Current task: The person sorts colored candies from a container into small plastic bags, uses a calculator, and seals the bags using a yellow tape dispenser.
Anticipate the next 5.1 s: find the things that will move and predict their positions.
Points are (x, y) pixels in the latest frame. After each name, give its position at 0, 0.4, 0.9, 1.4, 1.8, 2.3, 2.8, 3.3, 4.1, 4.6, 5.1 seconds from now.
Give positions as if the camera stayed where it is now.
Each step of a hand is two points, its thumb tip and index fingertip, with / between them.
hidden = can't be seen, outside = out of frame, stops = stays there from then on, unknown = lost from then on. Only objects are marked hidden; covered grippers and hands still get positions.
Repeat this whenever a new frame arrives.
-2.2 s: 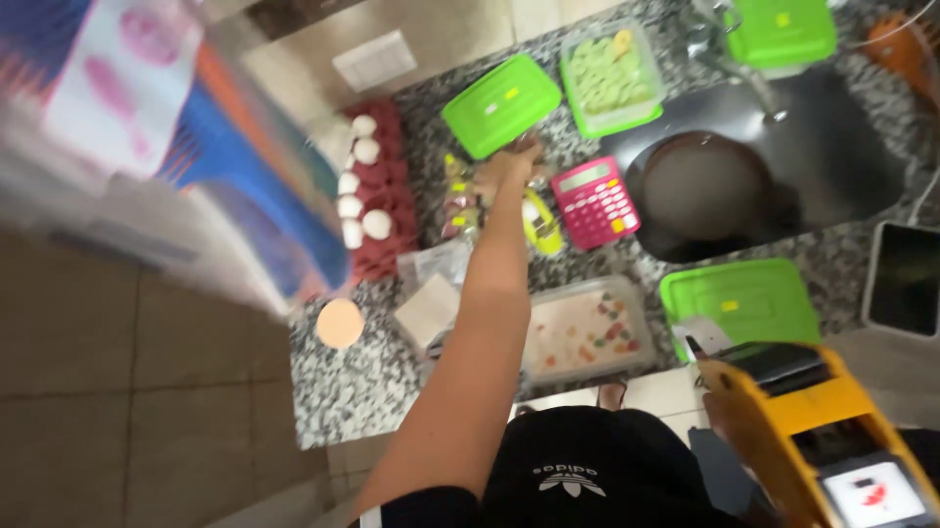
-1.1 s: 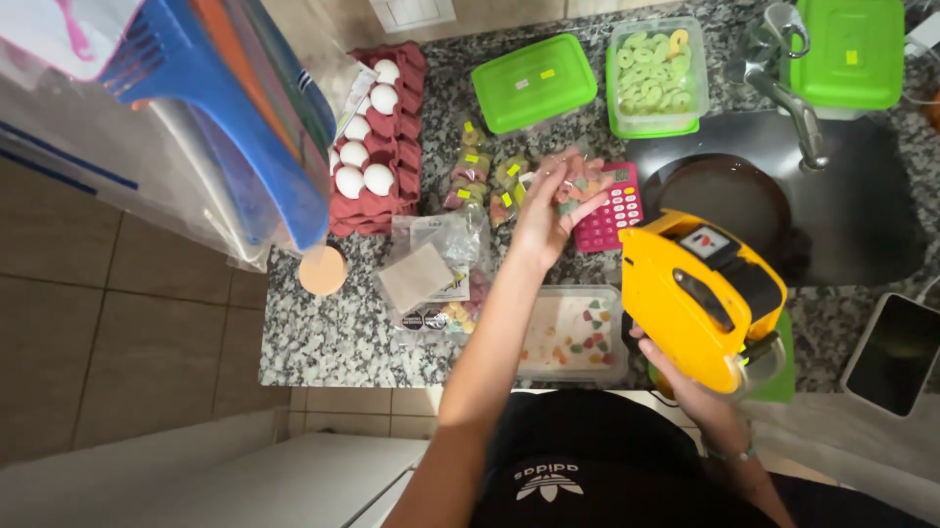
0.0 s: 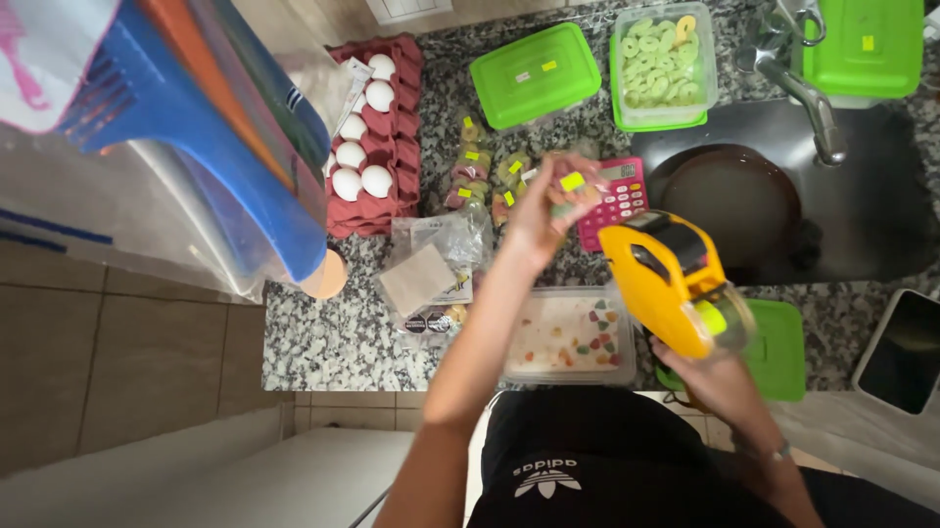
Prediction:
yellow price label gun: (668, 282) (710, 286) (728, 280) (744, 285) (734, 303) (765, 312) (767, 332) (710, 305) (728, 138) (528, 64) hidden
small filled bag of gummy candies: (577, 186) (491, 154) (488, 154) (486, 154) (484, 154) (484, 154) (484, 154) (484, 154) (484, 154) (484, 154) hidden
small filled bag of gummy candies: (583, 150) (583, 150) (569, 154) (566, 115) (588, 151) (588, 214) (597, 213) (607, 224) (475, 170) (461, 178) hidden
left hand: (549, 147)/(579, 158) (505, 145)/(502, 141) (563, 166)/(564, 155) (555, 121)/(558, 87) (578, 172)/(600, 138) (582, 211)/(589, 195) (576, 206)/(599, 185) (588, 216)/(614, 191) (488, 167)/(481, 161) (453, 286)/(448, 268) outside
right hand: (642, 355)/(661, 328) (696, 361)/(696, 333) (699, 344)/(705, 322) (705, 344)/(700, 318) (703, 363)/(699, 332) (696, 361)/(681, 348) (691, 372)/(709, 314) (705, 339)/(669, 324) (747, 229)/(799, 176) (580, 82)/(563, 40) unknown

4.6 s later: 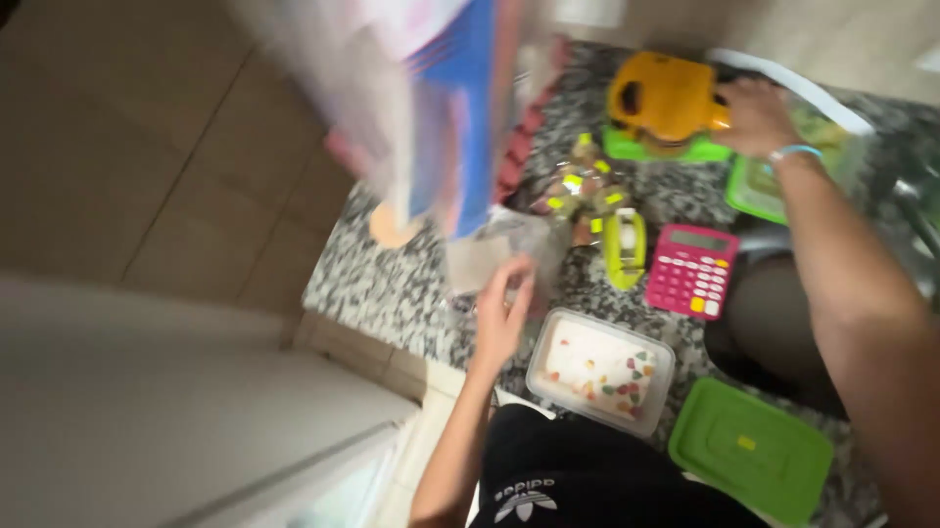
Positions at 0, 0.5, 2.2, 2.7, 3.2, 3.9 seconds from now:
left hand: (525, 281)/(525, 263) (375, 515)/(372, 500) outside outside outside unknown

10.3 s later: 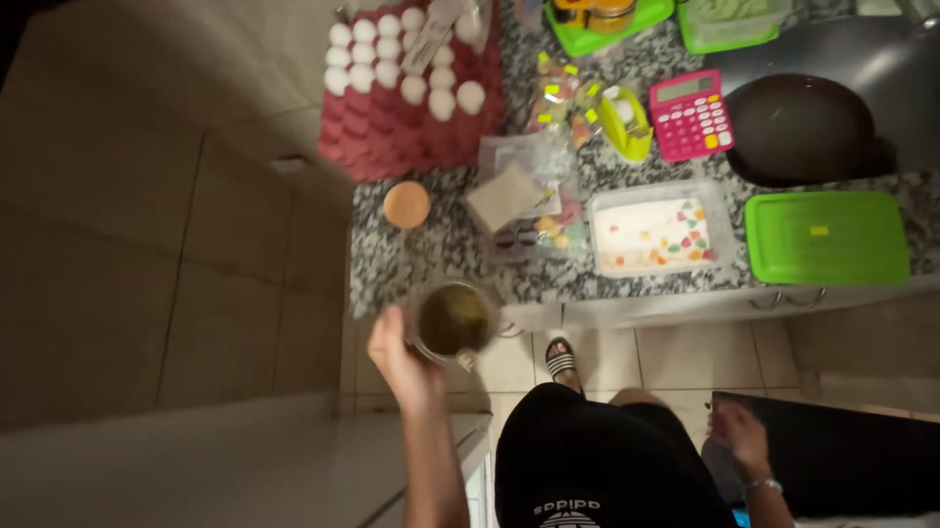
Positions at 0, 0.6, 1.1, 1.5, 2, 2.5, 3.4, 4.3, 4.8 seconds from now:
brown mate mug with metal straw: (455, 321) (383, 251) (387, 244) stops
pack of small clear plastic bags: (504, 198) (504, 198) (504, 198) (491, 207) (563, 307) (590, 306) (600, 297) (514, 224) (455, 200)
single small empty clear plastic bag: hidden hidden hidden hidden hidden hidden hidden (661, 228) (694, 220)
left hand: (396, 312)/(412, 317) (351, 262)/(349, 280) (486, 243)/(479, 234) (500, 224)/(458, 175) (544, 296)/(547, 296) (578, 296)/(574, 296) (599, 280)/(594, 273) (490, 219)/(500, 220) (454, 209)/(407, 199)
right hand: (718, 403)/(711, 399) (806, 274)/(786, 294) (527, 147)/(538, 125) (512, 224)/(506, 217) (575, 319)/(569, 307) (605, 308)/(601, 296) (618, 292)/(613, 283) (696, 246)/(699, 235) (718, 235)/(713, 233)

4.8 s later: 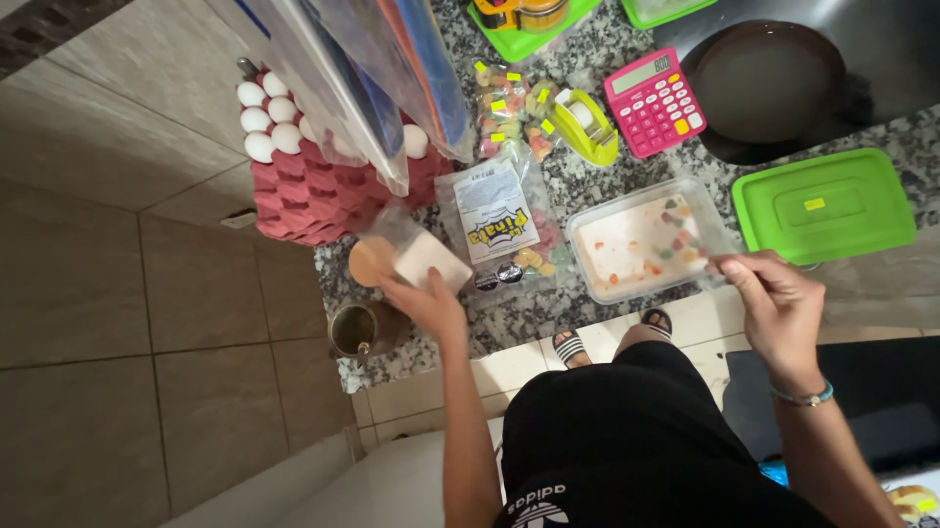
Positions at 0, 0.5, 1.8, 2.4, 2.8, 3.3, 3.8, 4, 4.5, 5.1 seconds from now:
single small empty clear plastic bag: (693, 249) (638, 319) (645, 330) (638, 335) (622, 328) (613, 339) (602, 333) (593, 314) (593, 332) (608, 345)
left hand: (429, 271)/(376, 272) (626, 338)/(617, 295) (614, 332)/(611, 327) (606, 338)/(605, 338) (595, 329)/(598, 330) (587, 332)/(587, 331) (567, 322)/(569, 323) (549, 316)/(551, 318) (561, 319)/(561, 318) (600, 323)/(588, 309)
right hand: (723, 264)/(717, 260) (647, 317)/(666, 330) (664, 310)/(673, 329) (650, 324)/(654, 318) (639, 310)/(649, 323) (636, 329)/(645, 327) (636, 320)/(632, 307) (646, 302)/(638, 287) (621, 336)/(619, 325) (608, 317)/(607, 305)

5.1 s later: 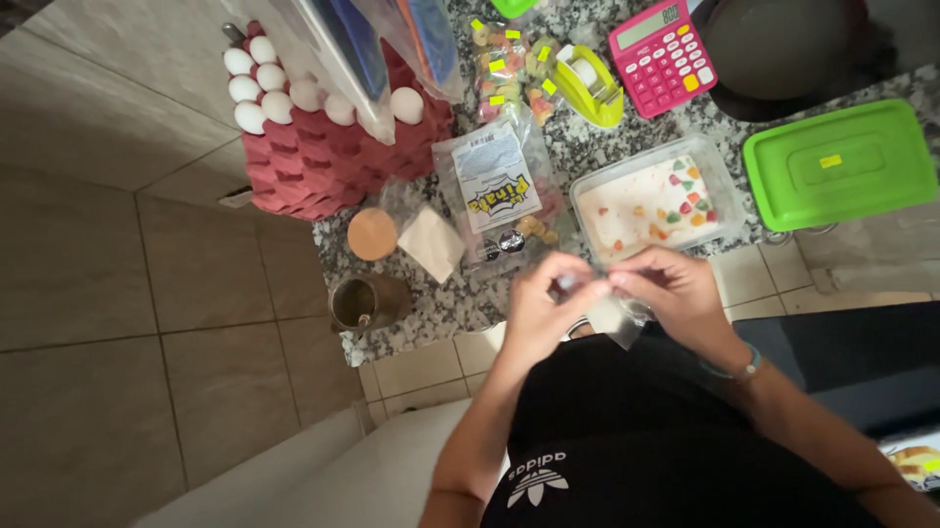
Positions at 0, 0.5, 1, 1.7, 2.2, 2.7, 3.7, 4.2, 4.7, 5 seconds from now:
single small empty clear plastic bag: (613, 308) (609, 294) (618, 290) (610, 281) (606, 271) (601, 264) (614, 236) (540, 258) (494, 339) (498, 338)
left hand: (604, 286)/(592, 272) (597, 293)/(592, 288) (588, 294)/(587, 290) (571, 288)/(571, 284) (565, 276)/(566, 260) (567, 272)/(560, 256) (632, 286)/(615, 272) (551, 279)/(549, 284) (521, 345)/(524, 350) (517, 347)/(518, 351)
right hand: (612, 280)/(612, 268) (631, 281)/(625, 271) (647, 281)/(655, 274) (644, 276)/(641, 269) (646, 258)/(649, 257) (637, 260)/(645, 255) (613, 283)/(641, 285) (613, 27)/outside outside (422, 24)/outside

